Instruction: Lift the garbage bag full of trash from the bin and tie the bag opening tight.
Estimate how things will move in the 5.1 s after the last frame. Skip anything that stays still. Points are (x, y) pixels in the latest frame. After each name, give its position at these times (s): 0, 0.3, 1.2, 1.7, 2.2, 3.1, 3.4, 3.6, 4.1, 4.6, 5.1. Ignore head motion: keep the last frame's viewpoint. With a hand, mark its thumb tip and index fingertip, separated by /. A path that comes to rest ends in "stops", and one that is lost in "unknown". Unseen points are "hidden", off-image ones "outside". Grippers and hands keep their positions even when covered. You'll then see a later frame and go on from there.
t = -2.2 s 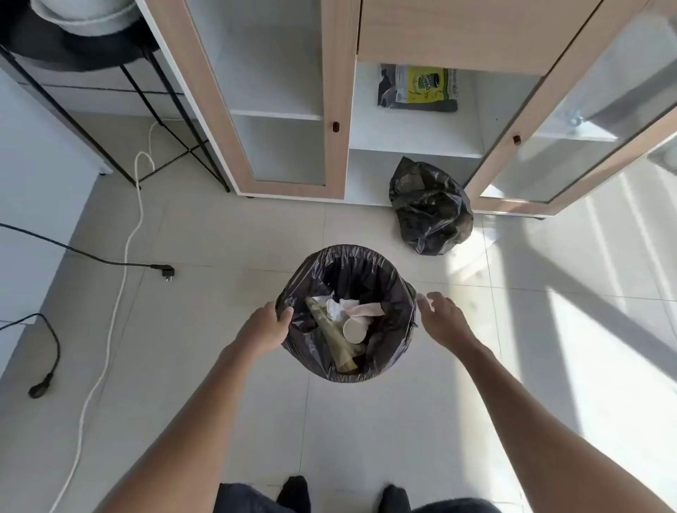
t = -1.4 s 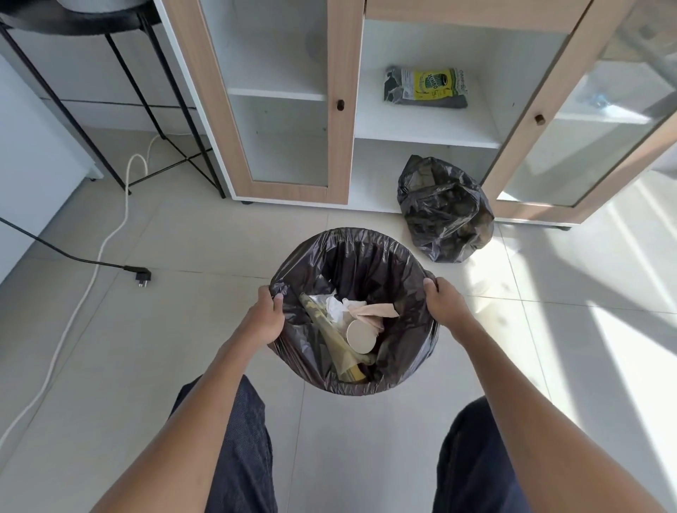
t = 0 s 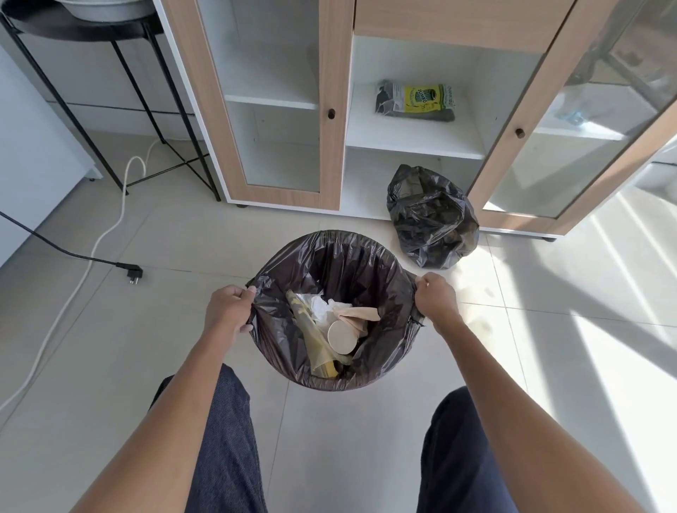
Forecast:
black garbage bag full of trash: (334, 310) (334, 309) (319, 282) (321, 277) (337, 281) (335, 281) (333, 283) (335, 287) (331, 289) (330, 290) (328, 284)
left hand: (253, 286)/(251, 300) (253, 291)/(249, 315) (250, 289)/(246, 290) (247, 295)/(243, 301) (259, 291)/(256, 297) (263, 296)/(260, 303) (255, 295)/(255, 301) (257, 301)/(259, 305) (299, 327)/(294, 341) (318, 341)/(315, 347) (302, 329)/(304, 341)
right hand: (424, 280)/(418, 290) (408, 294)/(419, 286) (395, 270)/(403, 259) (394, 275)/(406, 274) (413, 299)/(406, 292) (402, 313)/(395, 330) (405, 309)/(401, 326) (404, 319)/(403, 340) (399, 327)/(399, 342) (392, 322)/(394, 347) (391, 321)/(388, 329)

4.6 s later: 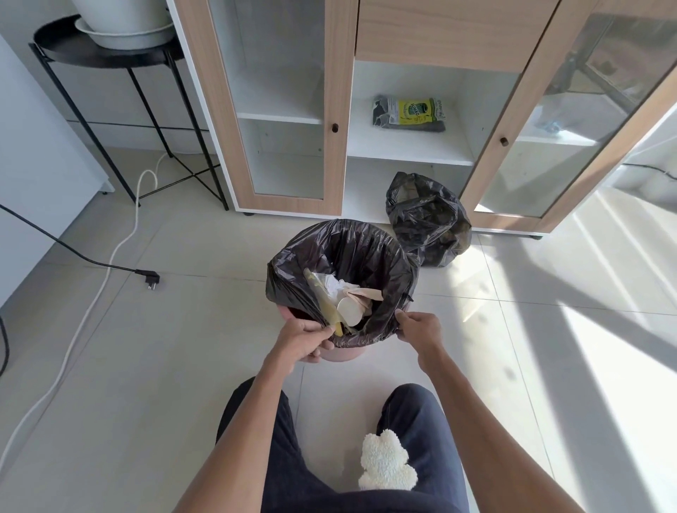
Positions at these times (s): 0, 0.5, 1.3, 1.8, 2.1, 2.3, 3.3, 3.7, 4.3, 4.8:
black garbage bag full of trash: (343, 283) (342, 278) (341, 270) (339, 269) (337, 261) (341, 248) (345, 247) (352, 234) (348, 260) (346, 292)
left hand: (335, 328)/(332, 334) (321, 317)/(323, 328) (272, 284)/(269, 303) (276, 249)/(274, 272) (267, 232)/(271, 236) (251, 214)/(252, 213) (263, 186)/(271, 182) (273, 162)/(278, 164) (253, 180)/(239, 158) (326, 209)/(320, 216)
right hand: (399, 311)/(401, 333) (399, 309)/(396, 316) (425, 255)/(429, 256) (409, 225)/(409, 225) (406, 208)/(409, 210) (422, 199)/(422, 202) (429, 171)/(427, 190) (431, 160)/(432, 130) (436, 176)/(435, 184) (386, 209)/(374, 219)

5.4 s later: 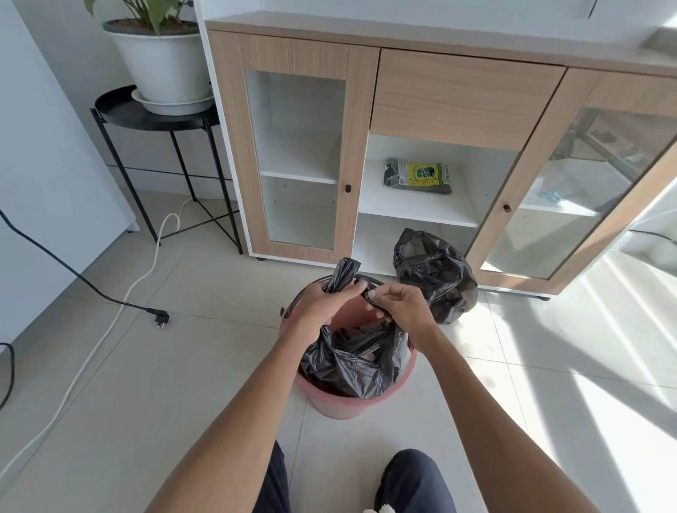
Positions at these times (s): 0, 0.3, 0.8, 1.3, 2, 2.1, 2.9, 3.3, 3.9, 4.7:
black garbage bag full of trash: (355, 358) (354, 357) (360, 355) (361, 351) (364, 337) (363, 339) (356, 358) (350, 346) (339, 320) (352, 335)
left hand: (369, 283)/(352, 298) (358, 282)/(346, 291) (347, 292)/(356, 294) (353, 284)/(365, 300) (366, 314)/(362, 317) (365, 320)/(359, 319) (348, 292)/(350, 300) (310, 293)/(311, 303) (258, 299)/(261, 307) (335, 295)/(332, 293)
right hand: (369, 295)/(370, 299) (370, 295)/(367, 315) (386, 300)/(386, 301) (377, 275)/(388, 300) (369, 296)/(360, 298) (367, 298)/(359, 298) (373, 298)/(363, 299) (391, 301)/(378, 305) (450, 307)/(444, 322) (387, 296)/(387, 300)

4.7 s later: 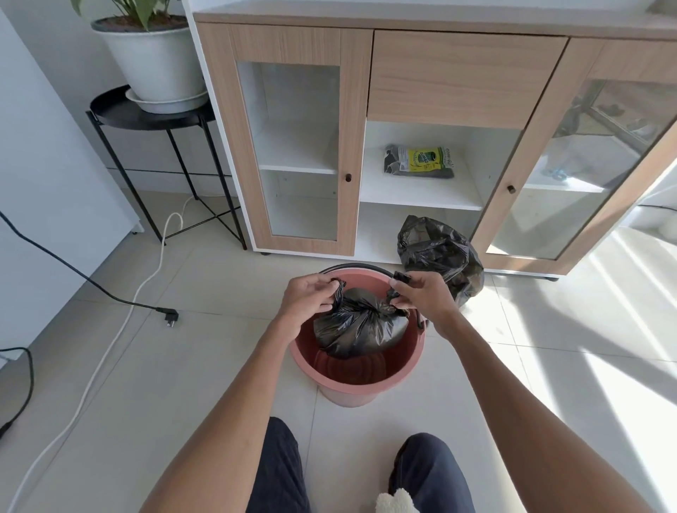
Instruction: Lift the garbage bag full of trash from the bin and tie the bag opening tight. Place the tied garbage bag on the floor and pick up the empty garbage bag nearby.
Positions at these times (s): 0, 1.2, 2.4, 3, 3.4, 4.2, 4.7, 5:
black garbage bag full of trash: (359, 324) (443, 305) (486, 398) (487, 415) stops
empty black garbage bag: (440, 256) (440, 256) (440, 256) (440, 256) (440, 256) (434, 252) (438, 246) (453, 252)
left hand: (339, 285)/(337, 283) (468, 255)/(466, 252) (471, 359)/(468, 360) (401, 310)/(403, 311) (310, 300)/(303, 277) (306, 291)/(311, 272) (303, 295)/(305, 279) (305, 309)/(297, 294)
right hand: (392, 284)/(392, 288) (531, 266)/(528, 266) (552, 379)/(547, 385) (511, 377)/(518, 381) (458, 331)/(466, 332) (448, 253)/(452, 255) (460, 230)/(455, 229) (477, 205)/(479, 195)

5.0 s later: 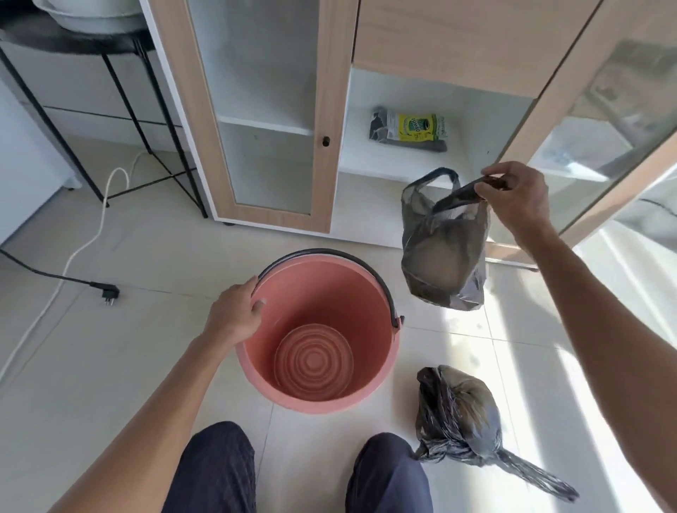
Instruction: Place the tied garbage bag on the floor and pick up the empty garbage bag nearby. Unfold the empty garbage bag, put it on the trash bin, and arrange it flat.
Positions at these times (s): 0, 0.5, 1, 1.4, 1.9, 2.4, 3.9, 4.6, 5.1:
empty black garbage bag: (444, 243) (493, 351) (530, 421) (428, 334) (322, 309) (309, 371) (328, 321) (317, 291) (313, 288)
left hand: (261, 300)/(254, 280) (358, 251)/(342, 226) (391, 260)/(383, 272) (296, 109)/(286, 119) (207, 189)/(197, 182) (219, 240)/(213, 236) (277, 254)/(285, 260) (268, 257)/(259, 266) (261, 272)/(251, 288)
right hand: (479, 186)/(482, 174) (559, 214)/(545, 206) (667, 231)/(639, 224) (666, 145)/(676, 128) (469, 248)/(446, 227) (432, 304)/(425, 302) (371, 281)/(374, 285) (354, 246)/(358, 254) (365, 258)/(378, 277)

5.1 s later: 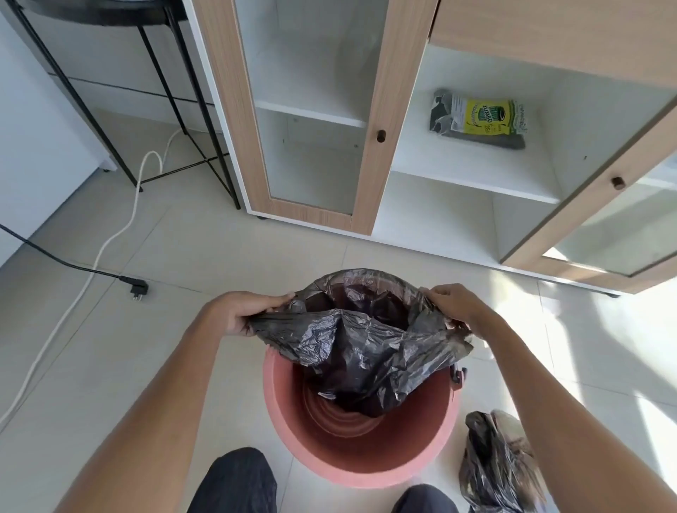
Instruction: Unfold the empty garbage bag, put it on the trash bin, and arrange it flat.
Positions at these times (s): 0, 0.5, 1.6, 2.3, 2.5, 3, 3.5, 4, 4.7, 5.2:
empty black garbage bag: (362, 338) (356, 345) (362, 372) (367, 386) (366, 388) (359, 370) (356, 374) (357, 380) (357, 387) (358, 388)
pink plastic bucket bin: (361, 381) (361, 381) (366, 394) (366, 402) (366, 405) (357, 385) stops
left hand: (297, 297)/(284, 313) (265, 363)/(266, 355) (262, 365)/(267, 363) (277, 411)/(258, 392) (270, 417)/(265, 424) (262, 405)/(259, 409) (259, 406)/(246, 389) (255, 417)/(280, 407) (289, 486)/(282, 430) (285, 470)/(278, 447)
right hand: (420, 288)/(434, 311) (458, 358)/(452, 340) (477, 393)/(478, 397) (475, 465)/(467, 438) (477, 469)/(462, 441) (472, 433)/(482, 399) (461, 441)/(445, 407) (394, 492)/(397, 454) (397, 496)/(405, 483) (397, 494)/(406, 482)

